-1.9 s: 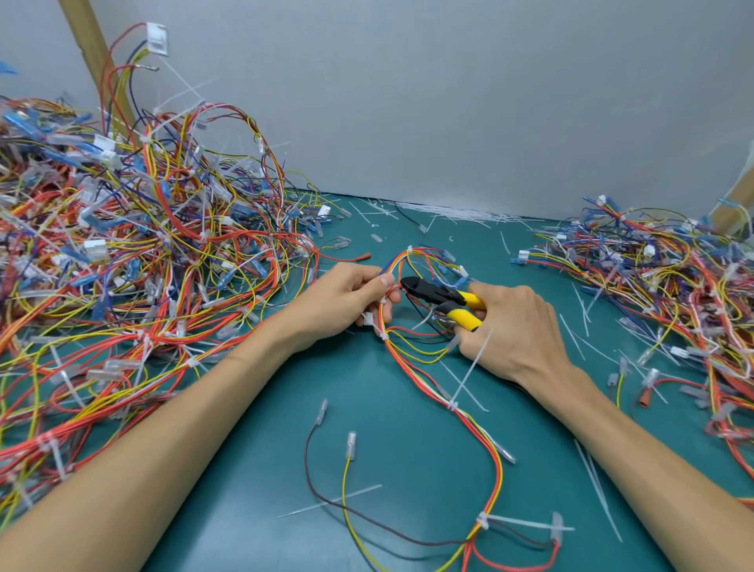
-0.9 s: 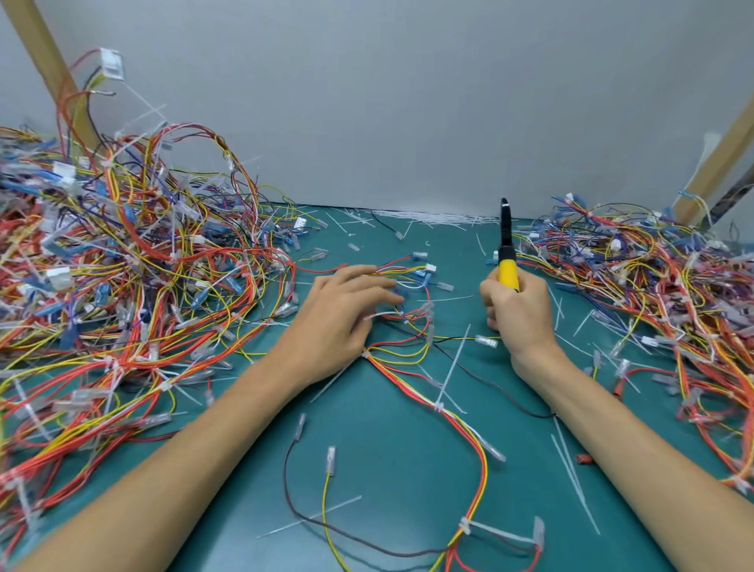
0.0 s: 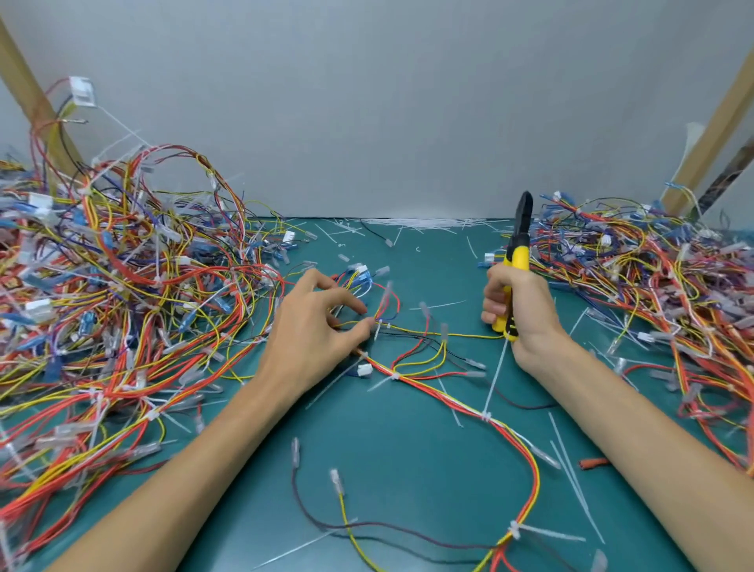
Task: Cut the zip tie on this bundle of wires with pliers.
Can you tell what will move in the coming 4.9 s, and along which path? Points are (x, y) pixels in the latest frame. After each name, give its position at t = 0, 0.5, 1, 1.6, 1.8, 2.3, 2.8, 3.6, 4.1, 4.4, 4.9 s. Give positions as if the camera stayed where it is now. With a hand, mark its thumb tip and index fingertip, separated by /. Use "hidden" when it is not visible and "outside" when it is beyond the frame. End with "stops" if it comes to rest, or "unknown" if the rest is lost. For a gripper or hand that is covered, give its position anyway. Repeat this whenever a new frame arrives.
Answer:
yellow-handled cutting pliers: (517, 259) (517, 262) (513, 265) (407, 304) (411, 302) (410, 309) (407, 312) (411, 311) (409, 308) (413, 304) (447, 288)
zip-tied bundle of red and yellow wires: (438, 395) (436, 398) (436, 401) (420, 413) (417, 408) (414, 411) (417, 412) (428, 417) stops
left hand: (377, 321)/(368, 313) (353, 299)/(366, 286) (372, 317)/(370, 322) (344, 284)/(335, 293) (341, 282)/(338, 287) (343, 287)/(339, 294) (350, 291)/(346, 296) (356, 300)/(368, 318) (355, 299)/(367, 318) (355, 300)/(366, 318) (360, 302)/(364, 301)
right hand: (484, 290)/(500, 282) (482, 289)/(498, 283) (481, 293)/(496, 287) (403, 320)/(417, 282) (404, 320)/(418, 283) (402, 324)/(412, 296) (399, 324)/(410, 301) (402, 318)/(428, 318) (398, 318)/(428, 316) (402, 314)/(428, 310) (448, 302)/(465, 272)

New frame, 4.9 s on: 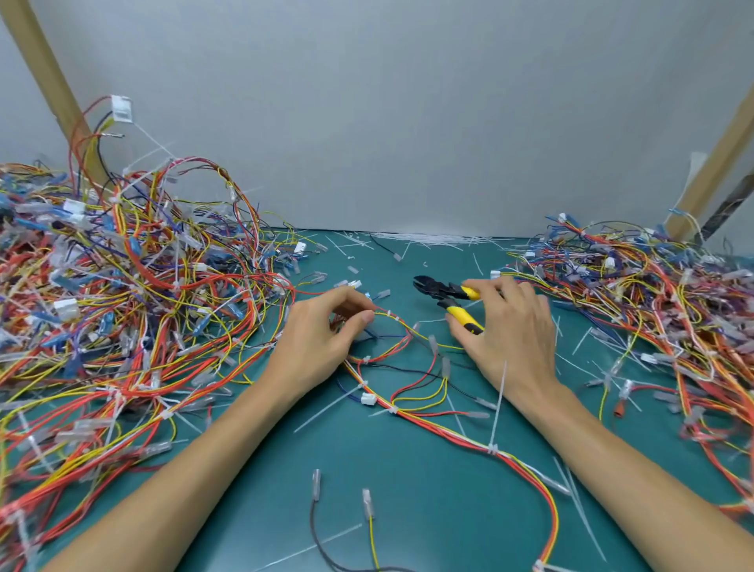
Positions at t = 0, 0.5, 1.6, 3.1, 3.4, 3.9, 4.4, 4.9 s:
yellow-handled cutting pliers: (454, 303) (495, 278) (502, 281) (523, 272) (501, 224) (443, 311) (439, 315) (452, 306)
zip-tied bundle of red and yellow wires: (438, 429) (446, 428) (469, 430) (473, 349) (474, 340) (476, 348) (474, 348) (465, 342)
left hand: (369, 313)/(373, 313) (343, 341)/(375, 322) (380, 340)/(406, 337) (386, 318)/(366, 338) (390, 313)/(354, 338) (391, 319)/(354, 342) (390, 326)/(361, 353) (355, 291)/(345, 250)
right hand: (455, 317)/(472, 288) (487, 292)/(509, 265) (487, 291)/(505, 273) (507, 270)/(497, 284) (501, 202)/(478, 237) (434, 322)/(455, 307) (436, 326)/(444, 305) (443, 303)/(481, 327)

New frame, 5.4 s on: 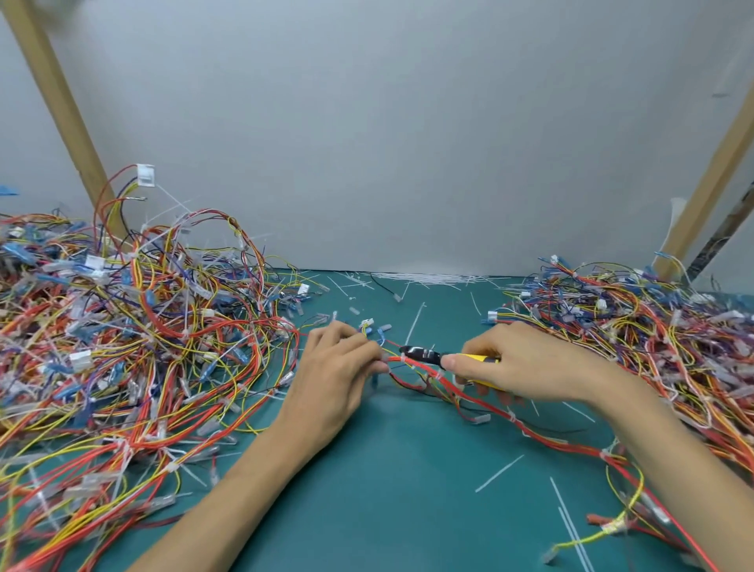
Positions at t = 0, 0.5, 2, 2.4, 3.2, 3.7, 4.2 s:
yellow-handled cutting pliers: (445, 359) (433, 371) (425, 374) (429, 376) (438, 371) stops
zip-tied bundle of red and yellow wires: (469, 397) (421, 382) (403, 380) (406, 380) (413, 378) (415, 376) (406, 382)
left hand: (386, 356)/(378, 364) (386, 363)/(363, 374) (378, 361)/(379, 361) (381, 361)/(377, 362) (393, 361)/(382, 371) (396, 365)/(387, 372) (392, 372)/(383, 374)
right hand: (439, 359)/(474, 387) (431, 383)/(455, 369) (413, 390)/(430, 379) (425, 387)/(447, 380) (431, 385)/(462, 382) (423, 380)/(452, 383) (430, 384)/(451, 378)

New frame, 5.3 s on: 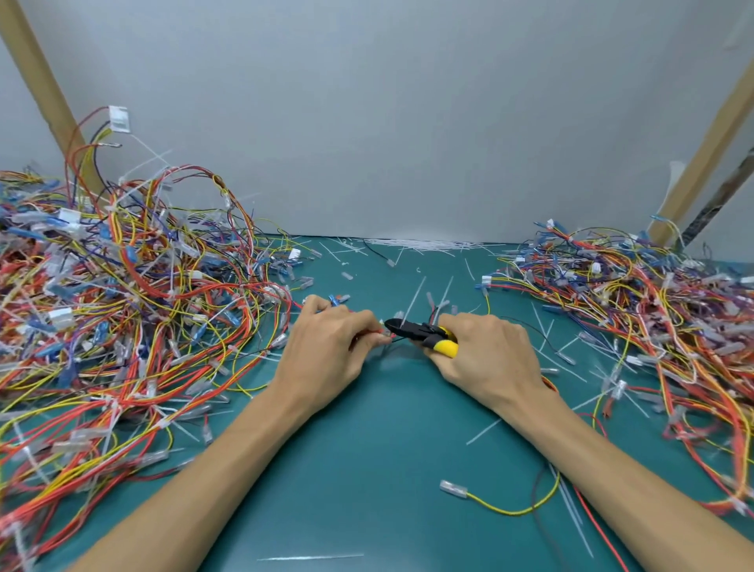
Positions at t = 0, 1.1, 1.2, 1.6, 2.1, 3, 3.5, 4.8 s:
left hand: (385, 332)/(377, 336) (384, 312)/(383, 325) stops
right hand: (422, 342)/(442, 338) (421, 333)/(447, 333) (420, 333)/(447, 334) (421, 337)/(453, 338) (426, 337)/(456, 338) (430, 338)/(457, 337) (428, 334)/(458, 336) (429, 337)/(450, 328)

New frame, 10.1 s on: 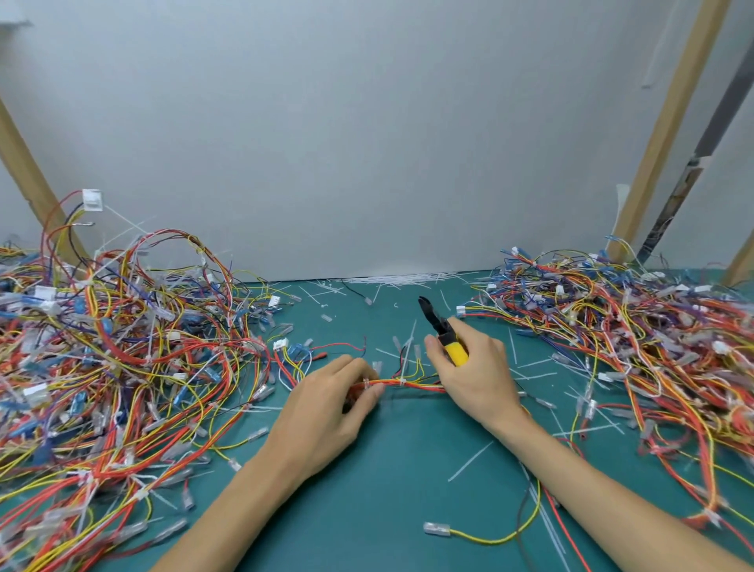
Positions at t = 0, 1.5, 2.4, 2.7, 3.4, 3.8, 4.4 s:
yellow-handled cutting pliers: (448, 336) (423, 366) (419, 381) stops
zip-tied bundle of red and yellow wires: (424, 387) (413, 381) (407, 392) stops
left hand: (383, 385)/(375, 388) (366, 373)/(365, 376) (371, 384)/(370, 386) stops
right hand: (427, 335)/(448, 354) (426, 373)/(425, 354) (428, 396)/(446, 385) (424, 390)/(442, 384) stops

